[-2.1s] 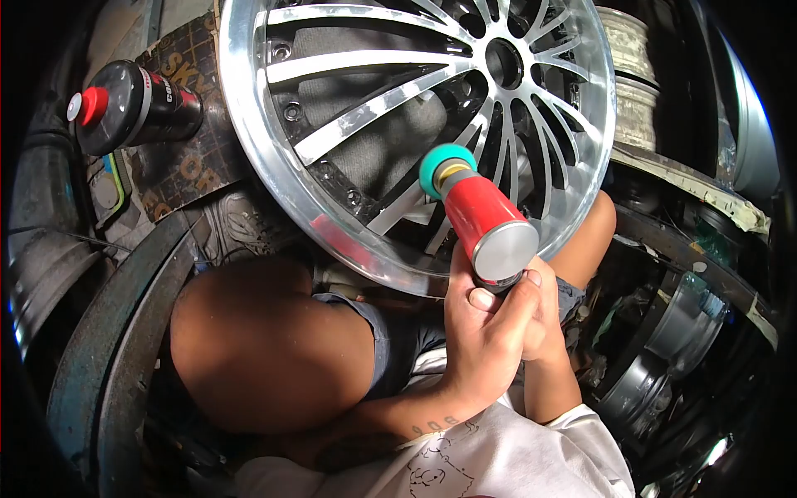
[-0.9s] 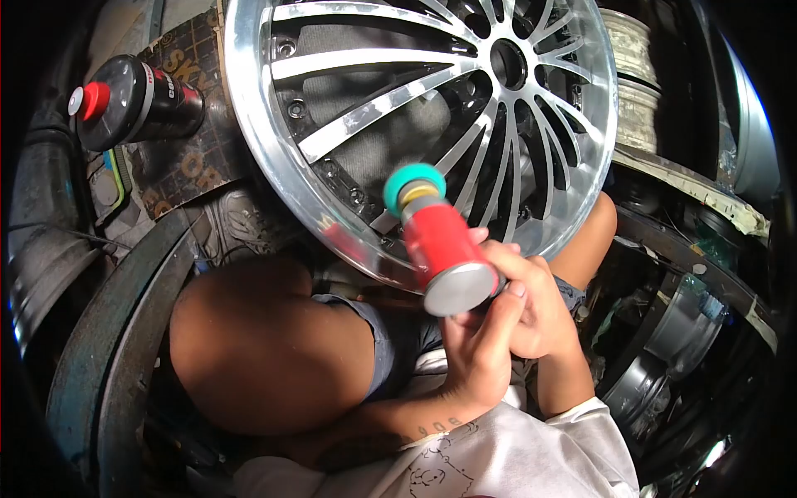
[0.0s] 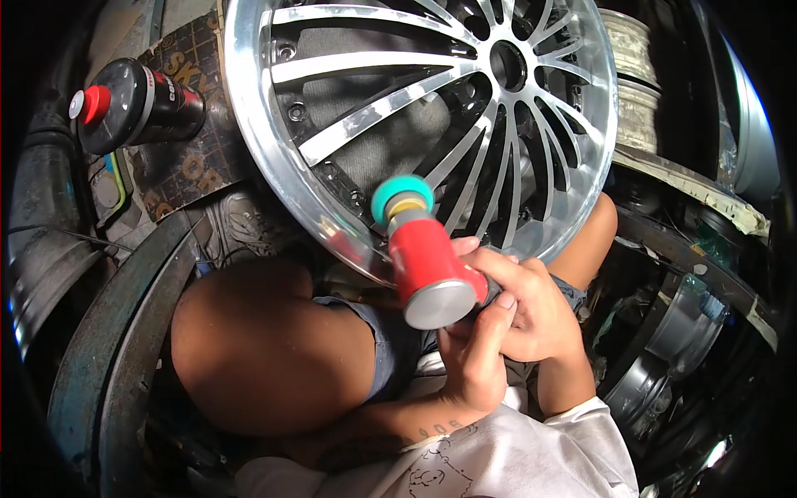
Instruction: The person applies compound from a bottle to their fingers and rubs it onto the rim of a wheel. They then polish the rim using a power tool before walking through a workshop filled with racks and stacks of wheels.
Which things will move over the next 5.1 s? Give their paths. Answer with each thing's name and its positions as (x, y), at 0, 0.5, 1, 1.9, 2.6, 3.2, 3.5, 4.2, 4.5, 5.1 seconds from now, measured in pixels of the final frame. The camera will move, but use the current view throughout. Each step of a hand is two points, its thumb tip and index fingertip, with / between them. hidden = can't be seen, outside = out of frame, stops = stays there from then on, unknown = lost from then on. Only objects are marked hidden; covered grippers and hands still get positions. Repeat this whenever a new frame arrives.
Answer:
red air polisher with teal pad: (425, 255) (431, 255) (458, 237) (446, 278) (443, 271) (424, 269) (466, 255) (459, 239) (498, 213) (424, 268)
left hand: (409, 293)/(373, 227) (445, 303)/(411, 230) (504, 311)/(488, 238) (501, 334)/(491, 259) (498, 329)/(488, 247) (487, 327)/(484, 240) (507, 321)/(491, 246) (505, 306)/(486, 234) (514, 294)/(502, 247) (512, 392)/(538, 282)
right hand: (471, 321)/(451, 260) (469, 323)/(457, 263) (475, 314)/(471, 252) (488, 345)/(475, 285) (481, 339)/(474, 279) (480, 329)/(462, 269) (483, 325)/(478, 273) (475, 314)/(474, 261) (488, 294)/(483, 251) (469, 324)/(457, 276)

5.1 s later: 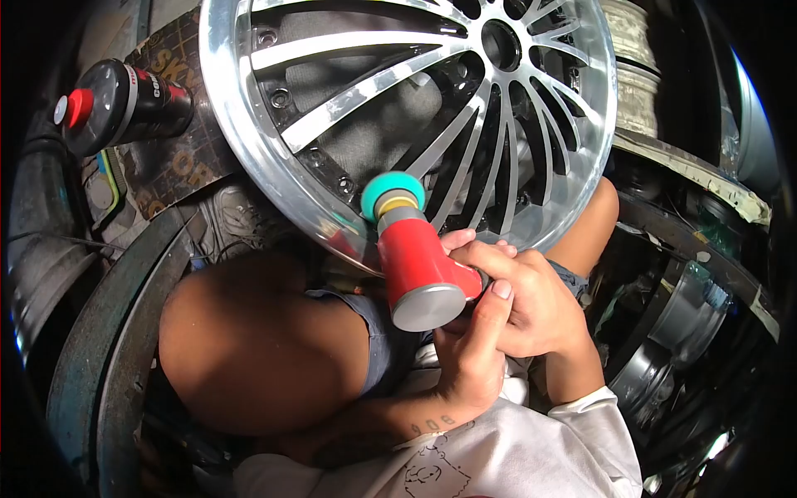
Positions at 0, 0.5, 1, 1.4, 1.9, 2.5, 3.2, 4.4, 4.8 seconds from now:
red air polisher with teal pad: (415, 255) (465, 233) (416, 260) (446, 253) (445, 245) (462, 232) (414, 257) (500, 199) (461, 217)
left hand: (510, 390)/(537, 270) (484, 314)/(452, 229) (486, 296)/(471, 232) (502, 299)/(482, 234) (501, 292)/(480, 228) (507, 289)/(487, 225) (481, 301)/(472, 229) (477, 281)/(457, 216) (419, 265)/(397, 202)
right hand: (466, 314)/(452, 263) (472, 305)/(473, 251) (467, 323)/(455, 264) (475, 320)/(470, 267) (468, 312)/(467, 260) (472, 309)/(469, 250) (462, 316)/(460, 268) (478, 284)/(484, 226) (473, 303)/(469, 250)

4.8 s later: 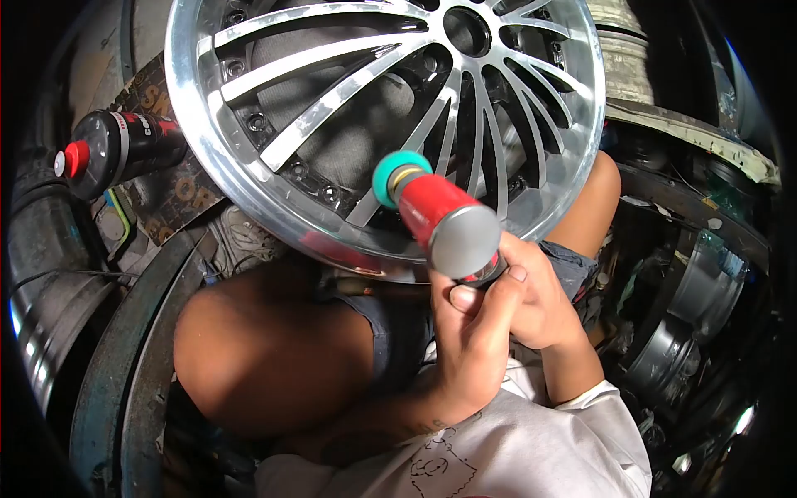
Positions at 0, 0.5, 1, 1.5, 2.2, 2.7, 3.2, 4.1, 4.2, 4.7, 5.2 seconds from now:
red air polisher with teal pad: (438, 212) (422, 229) (412, 249) (398, 261) (396, 260) (402, 263) (409, 253) (433, 214) (417, 230) (416, 238) (427, 211)
left hand: (395, 264)/(374, 204) (349, 258)/(331, 201) (335, 281)/(317, 226) (334, 288)/(314, 233) (338, 287)/(315, 236) (336, 281)/(310, 233) (343, 280)/(314, 235) (512, 273)/(475, 211) (498, 285)/(466, 212) (494, 278)/(466, 212) (514, 257)/(477, 191)
right hand: (462, 295)/(454, 243) (463, 310)/(444, 248) (458, 314)/(443, 255) (464, 314)/(444, 259) (460, 316)/(446, 264) (462, 315)/(453, 269) (456, 310)/(451, 260) (458, 289)/(452, 240) (454, 298)/(446, 248) (470, 304)/(457, 252) (487, 279)/(463, 220)

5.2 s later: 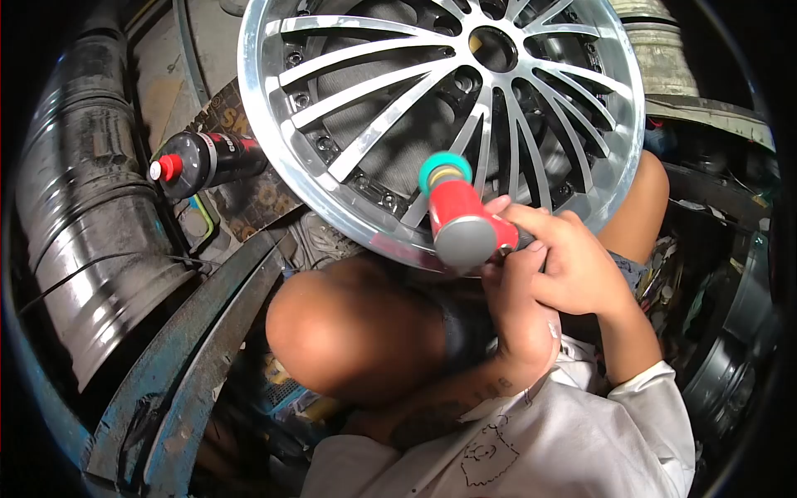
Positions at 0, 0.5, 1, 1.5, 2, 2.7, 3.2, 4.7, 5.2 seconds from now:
red air polisher with teal pad: (458, 212) (484, 212) (469, 224) (433, 242) (474, 191) (472, 209) (575, 145) hidden hidden
left hand: (530, 250)/(503, 194) (539, 258)/(519, 212) (537, 261)/(515, 214) (507, 258)/(482, 210) (546, 239)/(516, 193) (535, 254)/(507, 204) (615, 218)/(598, 205) unknown
right hand: (514, 273)/(492, 220) (515, 281)/(508, 236) (509, 286)/(495, 241) (491, 292)/(473, 251) (500, 263)/(494, 219) (496, 280)/(499, 222) (577, 224)/(565, 197) unknown

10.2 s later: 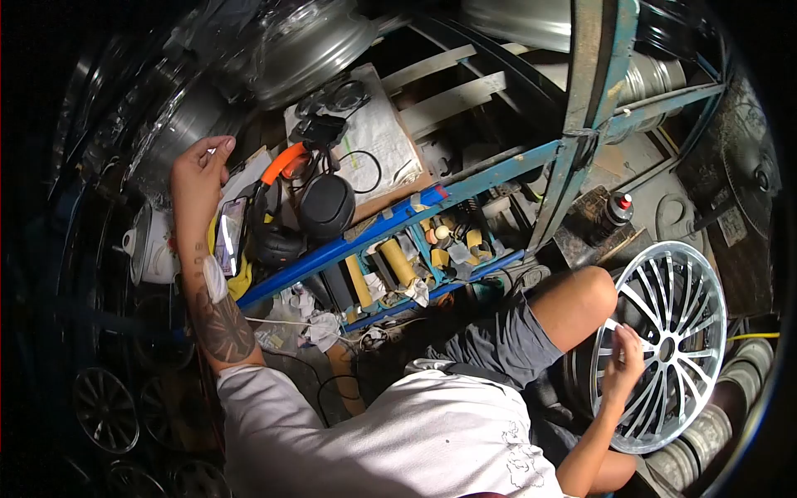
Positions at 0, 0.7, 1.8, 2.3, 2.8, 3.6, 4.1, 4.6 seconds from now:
black headphones with orange headband: (296, 203) (296, 203) (296, 203) (296, 203) (296, 203) (296, 203) (296, 203) (311, 186)
left hand: (227, 144)/(230, 146) (495, 294)/(494, 296) (523, 350)/(520, 318) (501, 350)/(506, 322) (499, 354)/(510, 330) (504, 352)/(513, 337) (477, 318)/(481, 309) (349, 139)/(325, 128)
right hand: (618, 346)/(619, 326) (665, 448)/(655, 452) (637, 419)/(642, 411) (624, 398)/(634, 388) (622, 403)/(638, 391) (621, 409)/(646, 396) (631, 444)/(659, 436) (655, 417)/(687, 410)

